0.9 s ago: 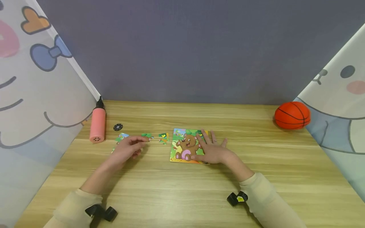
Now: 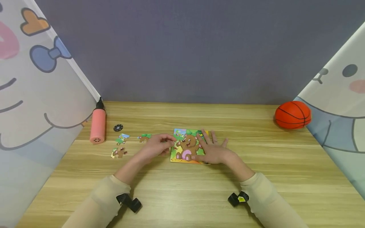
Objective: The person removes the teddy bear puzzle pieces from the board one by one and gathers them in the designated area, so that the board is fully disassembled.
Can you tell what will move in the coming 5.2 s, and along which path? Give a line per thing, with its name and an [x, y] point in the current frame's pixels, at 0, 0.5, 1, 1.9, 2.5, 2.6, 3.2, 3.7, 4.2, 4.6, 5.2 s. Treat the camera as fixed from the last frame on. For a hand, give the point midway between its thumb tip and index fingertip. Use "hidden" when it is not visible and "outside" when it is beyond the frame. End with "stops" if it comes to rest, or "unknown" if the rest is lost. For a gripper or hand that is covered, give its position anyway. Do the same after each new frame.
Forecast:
puzzle piece with brown bear face and chest: [190, 145] [190, 145] [190, 145] [191, 145] [191, 142] [191, 143] [190, 143] [186, 142] [180, 142] [174, 143] [161, 144]
left hand: [174, 145] [184, 145] [188, 145] [188, 145] [187, 143] [187, 143] [186, 141] [180, 139] [174, 140] [168, 141] [155, 143]

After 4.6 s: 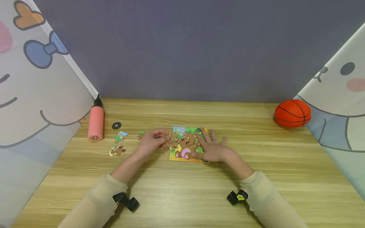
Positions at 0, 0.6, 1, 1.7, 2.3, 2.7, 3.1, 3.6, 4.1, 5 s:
puzzle piece with brown bear face and chest: [173, 141] [160, 142] [154, 144] [145, 146] [140, 150] stops
left hand: [167, 139] [154, 141] [147, 142] [138, 145] [133, 148] [133, 149] [136, 148] [148, 148] [173, 147] [192, 146]

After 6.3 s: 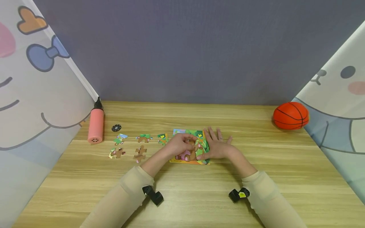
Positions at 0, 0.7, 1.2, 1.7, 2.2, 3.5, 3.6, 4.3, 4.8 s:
puzzle piece with bear paw and green leaves: [201, 146] [201, 146] [200, 145] [199, 144] [187, 143] [167, 147] [166, 148] [161, 152] [161, 153]
left hand: [197, 146] [195, 145] [195, 143] [194, 143] [182, 142] [159, 146] [159, 147] [154, 151] [153, 151]

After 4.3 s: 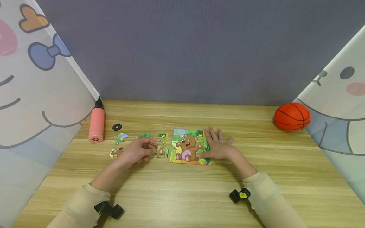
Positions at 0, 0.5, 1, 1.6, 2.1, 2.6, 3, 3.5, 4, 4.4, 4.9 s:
left hand: [155, 150] [154, 150] [161, 150] [173, 152] [176, 154] [176, 156] [176, 156] [177, 156] [177, 155] [176, 151] [173, 147]

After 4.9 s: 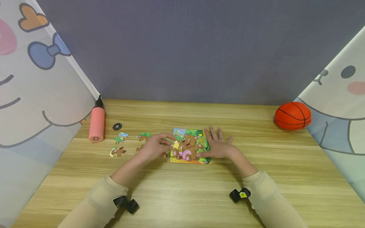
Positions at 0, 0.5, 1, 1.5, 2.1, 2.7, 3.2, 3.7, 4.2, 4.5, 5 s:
yellow corner puzzle piece with bear foot: [176, 150] [167, 151] [158, 152] [149, 154] [135, 157] [124, 161] [114, 165] [109, 168] stops
left hand: [173, 146] [164, 148] [153, 150] [143, 150] [129, 154] [118, 157] [109, 160] [104, 163] [105, 164] [106, 161] [124, 154]

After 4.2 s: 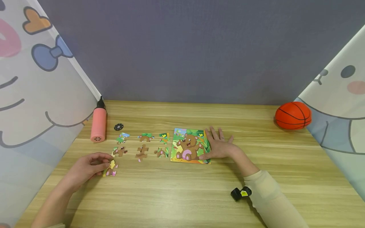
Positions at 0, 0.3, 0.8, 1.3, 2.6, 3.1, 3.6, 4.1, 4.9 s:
left hand: [106, 164] [107, 160] [125, 154] [145, 152] [183, 151] [190, 153] [191, 157] stops

